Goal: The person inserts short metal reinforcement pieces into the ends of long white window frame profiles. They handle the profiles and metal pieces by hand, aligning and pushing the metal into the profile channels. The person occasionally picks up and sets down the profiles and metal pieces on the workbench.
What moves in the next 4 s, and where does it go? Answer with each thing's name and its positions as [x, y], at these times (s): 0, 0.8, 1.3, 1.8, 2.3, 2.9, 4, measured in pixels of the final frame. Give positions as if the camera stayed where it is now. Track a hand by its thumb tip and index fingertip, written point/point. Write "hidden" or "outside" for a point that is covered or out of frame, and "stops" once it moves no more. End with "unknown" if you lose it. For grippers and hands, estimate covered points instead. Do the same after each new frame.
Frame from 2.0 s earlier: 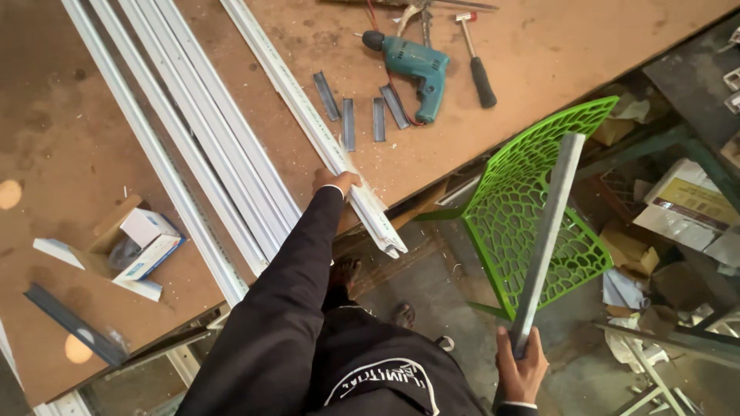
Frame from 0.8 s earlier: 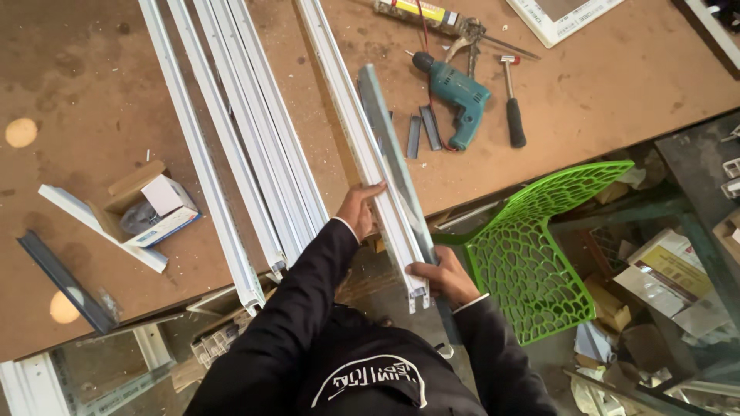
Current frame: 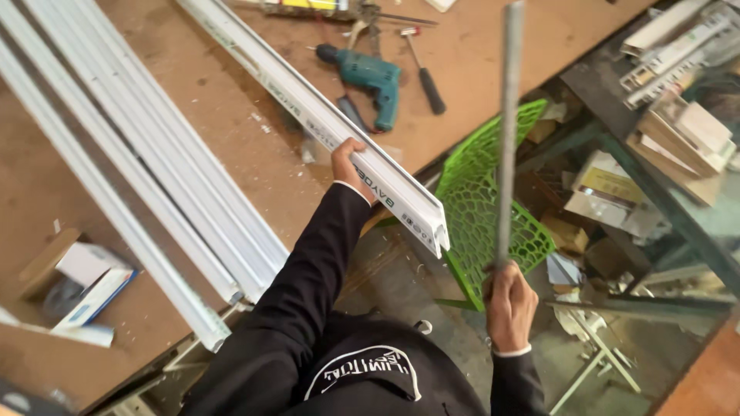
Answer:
grey metal reinforcement channel: [506, 156] [691, 359] [689, 356] [696, 264] [684, 234] [551, 246] [623, 309]
left hand: [360, 143]/[368, 145] [363, 125]/[368, 126] [364, 126]/[371, 129] [364, 134]/[371, 134] [355, 131]/[363, 136] [358, 137]/[366, 141] [353, 146]/[366, 148]
right hand: [505, 266]/[488, 277] [650, 369]/[641, 327] [650, 357]/[622, 354] [612, 337]/[620, 311] [594, 335]/[589, 331] [548, 326]/[562, 315] [739, 340]/[697, 343]

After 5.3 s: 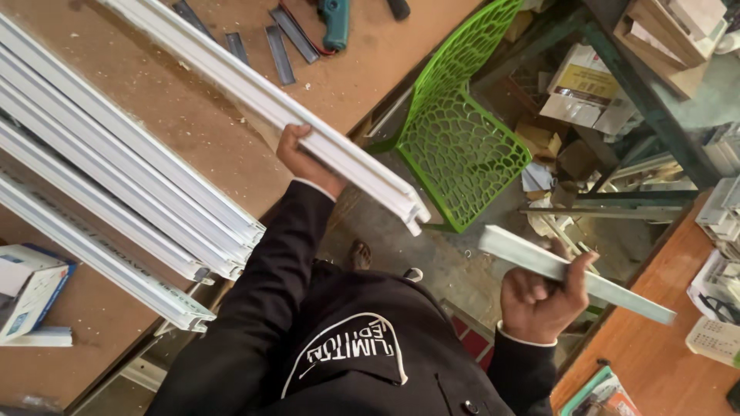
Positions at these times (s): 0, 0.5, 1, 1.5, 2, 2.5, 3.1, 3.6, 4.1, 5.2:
long white window frame profile: [252, 95] [233, 122] [225, 117] [217, 100] [286, 126] [286, 126] [286, 126] [230, 145] [210, 144] [256, 170]
grey metal reinforcement channel: [576, 275] [528, 257] [509, 247] [506, 240] [498, 232] [493, 278] [446, 277] [437, 309] [427, 319] [404, 336]
left hand: [304, 130]/[312, 126] [304, 175]/[304, 172] [318, 190]/[315, 183] [343, 233]/[301, 199] [508, 270]/[507, 205] [436, 151]/[436, 183] [385, 171]/[398, 178] [327, 204]/[309, 208] [307, 219]/[313, 213] [306, 213]/[314, 209]
right hand: [601, 257]/[552, 244] [541, 239]/[513, 230] [515, 228]/[488, 223] [530, 229]/[513, 229] [521, 231]/[486, 230] [453, 324]/[429, 300] [441, 285]/[433, 300] [430, 301]/[422, 319] [419, 308]/[429, 333] [401, 324]/[388, 339]

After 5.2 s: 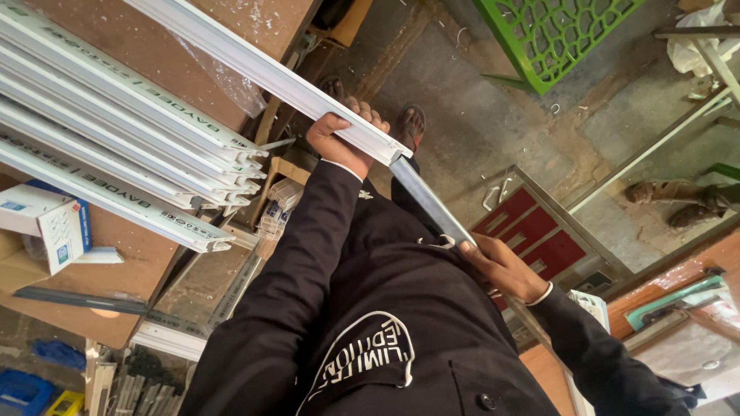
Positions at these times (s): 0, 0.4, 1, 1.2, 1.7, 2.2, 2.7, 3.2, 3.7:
long white window frame profile: [266, 74] [265, 75] [285, 79] [287, 82] [303, 86] [319, 95] [337, 94] [316, 78] [308, 65]
grey metal reinforcement channel: [472, 252] [482, 255] [475, 257] [475, 259] [474, 261] [481, 255] [498, 242] [491, 210] [509, 186]
left hand: [341, 125]/[351, 113] [343, 132]/[355, 117] [346, 129]/[357, 114] [346, 131]/[358, 117] [353, 133]/[364, 119] [358, 136]/[370, 126] [371, 134]/[380, 124] [360, 118]/[371, 108] [364, 109]/[373, 100]
right hand: [467, 244]/[454, 249] [477, 248]/[465, 261] [472, 254]/[461, 254] [472, 255]/[462, 263] [472, 257]/[461, 271] [487, 269]/[481, 265] [512, 275]/[504, 261] [509, 238]/[501, 222] [507, 195]/[505, 192]

